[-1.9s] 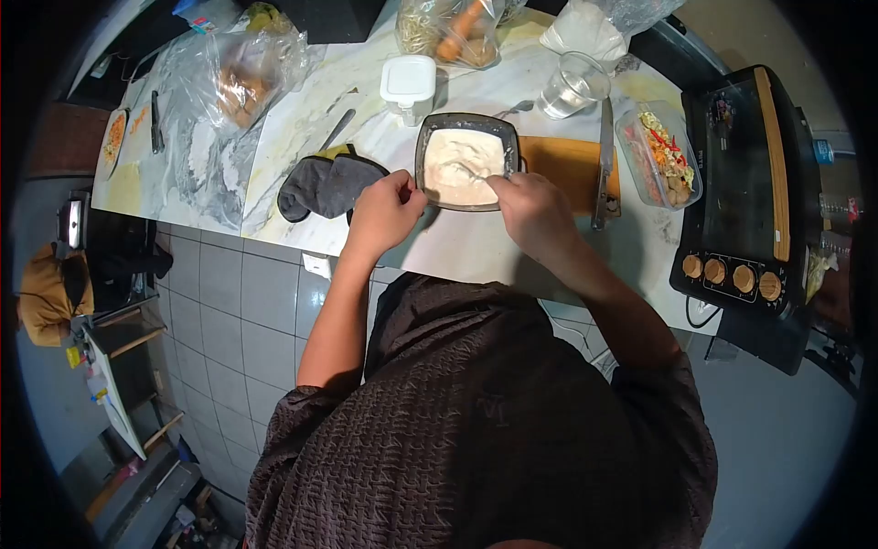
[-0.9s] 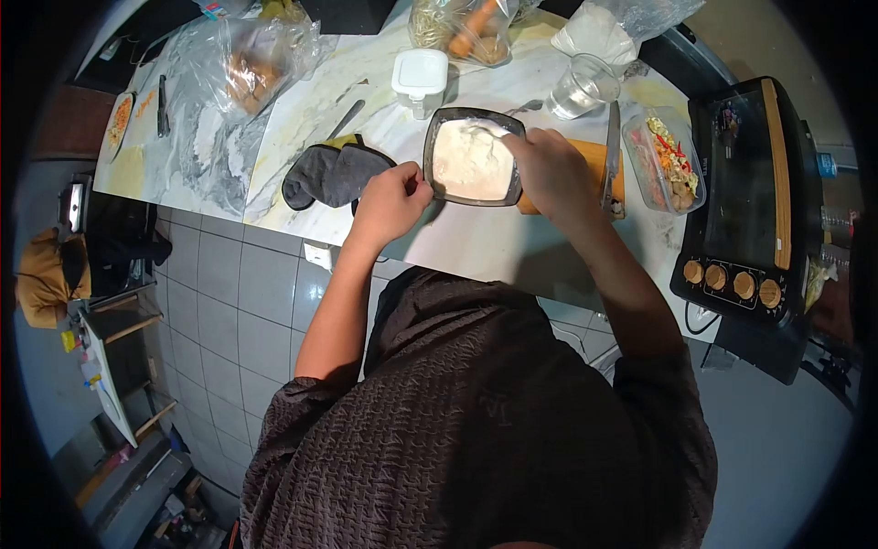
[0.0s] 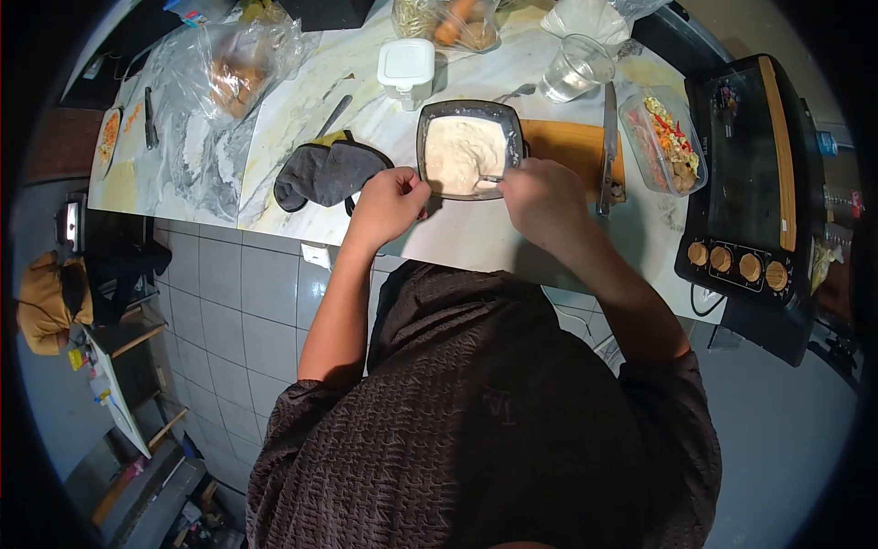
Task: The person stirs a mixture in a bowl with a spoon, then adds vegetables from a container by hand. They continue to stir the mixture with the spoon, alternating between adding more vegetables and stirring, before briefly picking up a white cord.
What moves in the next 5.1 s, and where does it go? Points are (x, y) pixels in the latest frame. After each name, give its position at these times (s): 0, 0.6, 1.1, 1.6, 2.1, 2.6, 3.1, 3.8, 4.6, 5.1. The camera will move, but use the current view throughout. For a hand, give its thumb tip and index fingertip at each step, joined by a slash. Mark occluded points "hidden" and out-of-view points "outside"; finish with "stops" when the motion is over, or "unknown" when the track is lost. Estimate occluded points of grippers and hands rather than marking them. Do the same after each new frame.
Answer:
metal spoon: (492, 178) (505, 147) (481, 165) (485, 147) (484, 144) (485, 179) (480, 159) (473, 173) (485, 161) (491, 161)
left hand: (423, 185)/(415, 200) (427, 183)/(418, 200) (414, 177)/(406, 188) (402, 158)/(401, 171) (400, 148)/(397, 159) (398, 151)/(395, 162) (407, 147)/(404, 163) (396, 148)/(409, 164) (404, 156)/(411, 164) (409, 161)/(418, 173)
right hand: (511, 183)/(516, 188) (530, 152)/(533, 159) (508, 175)/(505, 173) (512, 157)/(505, 153) (507, 155)/(504, 150) (513, 174)/(520, 179) (509, 169)/(497, 165) (497, 178)/(496, 180) (514, 171)/(508, 170) (525, 179)/(520, 178)

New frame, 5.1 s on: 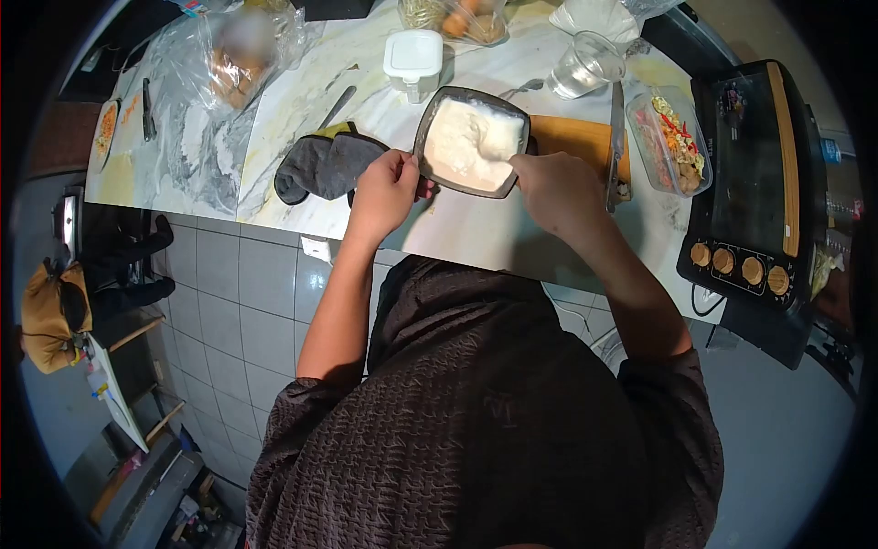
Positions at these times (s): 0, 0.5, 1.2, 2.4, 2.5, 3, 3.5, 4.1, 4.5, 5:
metal spoon: (499, 156) (490, 140) (491, 135) (489, 157) (484, 136) (491, 154) (499, 151) (513, 139) (517, 139) (487, 161)
left hand: (415, 154)/(423, 166) (416, 154)/(422, 167) (416, 153)/(422, 164) (416, 159)/(420, 169) (418, 156)/(425, 165) (419, 157)/(422, 169) (417, 158)/(423, 168) (421, 161)/(423, 177) (434, 183)/(423, 194) (432, 178)/(427, 195)
right hand: (533, 176)/(528, 174) (526, 165)/(517, 162) (520, 147)/(515, 147) (515, 164)/(513, 166) (514, 152)/(506, 150) (514, 161)/(509, 162) (522, 164)/(520, 162) (537, 161)/(535, 161) (538, 170)/(534, 169) (513, 165)/(509, 168)

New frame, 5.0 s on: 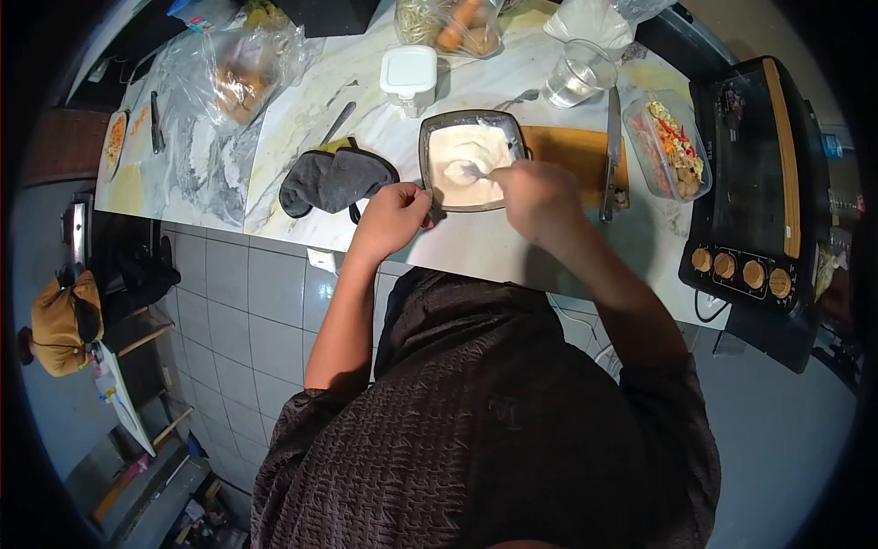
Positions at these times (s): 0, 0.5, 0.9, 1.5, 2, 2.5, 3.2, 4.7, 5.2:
metal spoon: (481, 174) (489, 157) (507, 159) (495, 179) (501, 169) (510, 164) (510, 169) (509, 164) (614, 149)
left hand: (429, 192)/(425, 209) (431, 194)/(426, 212) (425, 189)/(424, 205) (425, 187)/(420, 202) (427, 188)/(422, 204) (425, 189)/(420, 201) (421, 187)/(419, 194) (415, 183)/(414, 196) (416, 157)/(418, 148)
right hand: (507, 177)/(503, 180) (509, 166)/(506, 167) (531, 171)/(525, 170) (517, 180)/(513, 180) (517, 162)/(521, 167) (516, 162)/(513, 164) (516, 180)/(515, 183) (520, 165)/(523, 158) (509, 189)/(517, 155)

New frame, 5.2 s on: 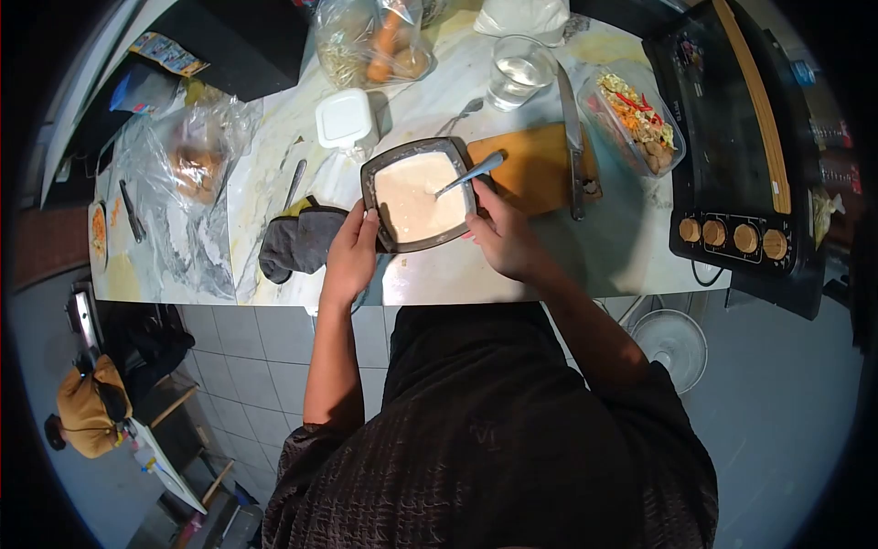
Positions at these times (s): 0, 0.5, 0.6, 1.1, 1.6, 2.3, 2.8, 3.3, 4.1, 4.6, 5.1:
dark square bowl of batter: (418, 195) (514, 176) (524, 176) stops
pinch of shredded carrot: hidden hidden hidden hidden hidden (643, 87) (658, 89) (664, 95) (516, 177) (520, 187) (520, 187)
left hand: (371, 207)/(373, 193) (470, 182)/(464, 166) (481, 180)/(476, 164) (485, 169)/(454, 159) (497, 177)/(474, 165) (497, 186)/(480, 175) (501, 187)/(484, 174) (502, 194)/(485, 182) (471, 200)/(455, 190) (482, 180)/(464, 169) (540, 149)/(525, 137)
right hand: (469, 215)/(471, 176) (560, 203)/(564, 171) (564, 204)/(573, 174) (650, 120)/(649, 98) (631, 112)/(613, 107) (652, 95)/(651, 85) (667, 87)/(666, 79) (669, 89)/(670, 84) (547, 154)/(536, 143) (549, 172)/(541, 163) (667, 130)/(665, 119)

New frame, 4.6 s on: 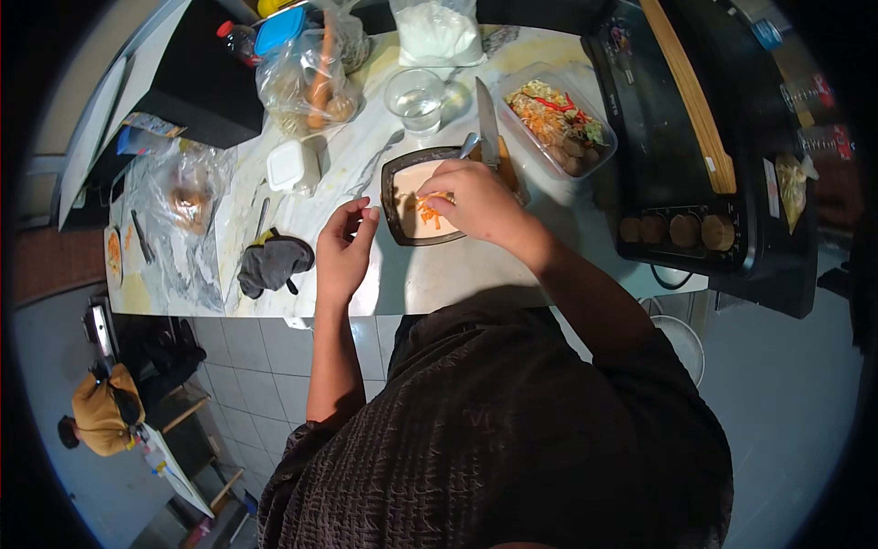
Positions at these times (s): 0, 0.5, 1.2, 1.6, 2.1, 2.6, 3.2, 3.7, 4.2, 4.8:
pinch of shredded carrot: hidden hidden hidden hidden hidden (550, 102) (557, 79) (460, 162) (434, 201) (434, 201)
left hand: (375, 209)/(367, 200) (420, 174)/(415, 164) (426, 167)/(421, 155) (416, 178)/(413, 168) (414, 189)/(410, 176) (409, 195)/(404, 183) (409, 196)/(405, 183) (381, 225)/(375, 210) (378, 235)/(372, 221) (500, 158)/(492, 146)
right hand: (428, 194)/(422, 186) (584, 127)/(582, 115) (548, 125)/(524, 114) (554, 132)/(527, 120) (545, 127)/(525, 118) (551, 106)/(549, 92) (553, 82)/(555, 79) (459, 172)/(456, 151) (451, 184)/(441, 167) (588, 172)/(597, 162)

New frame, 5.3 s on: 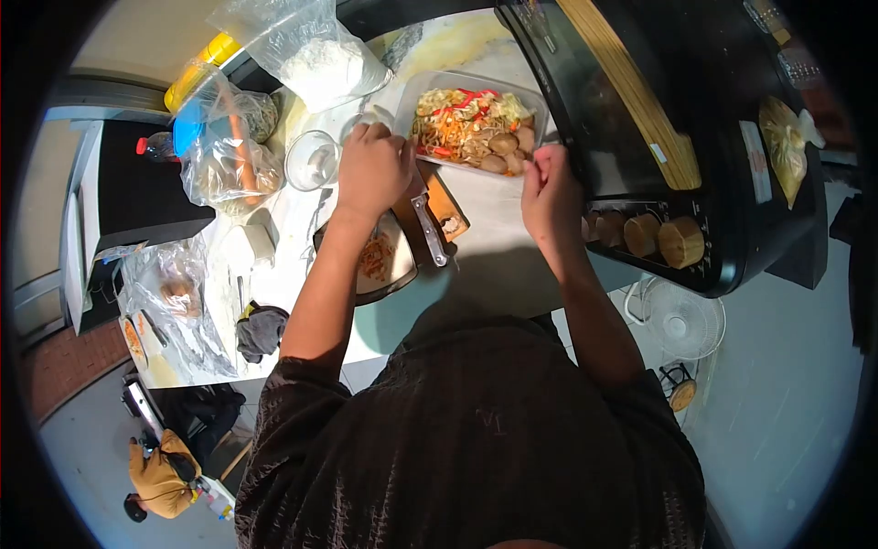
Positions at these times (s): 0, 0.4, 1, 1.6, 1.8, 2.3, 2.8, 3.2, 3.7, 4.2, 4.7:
pinch of bean sprouts and shredded vegetables: hidden hidden hidden hidden hidden (449, 120) (424, 123) (355, 236) (362, 247) (362, 247) hidden
left hand: (412, 140)/(401, 143) (443, 185)/(443, 168) (467, 134)/(462, 105) (468, 141)/(463, 110) (473, 135)/(471, 108) (449, 127)/(446, 108) (430, 137)/(428, 129) (358, 249)/(346, 235) (338, 255)/(330, 238) (364, 248)/(361, 235) (457, 129)/(452, 106)
right hand: (520, 164)/(533, 151) (490, 136)/(491, 107) (499, 108)/(501, 102) (503, 118)/(506, 96) (504, 121)/(507, 100) (502, 127)/(509, 105) (487, 131)/(490, 112) (403, 192)/(399, 176) (429, 179)/(428, 160) (503, 130)/(507, 115) (502, 128)/(511, 110)

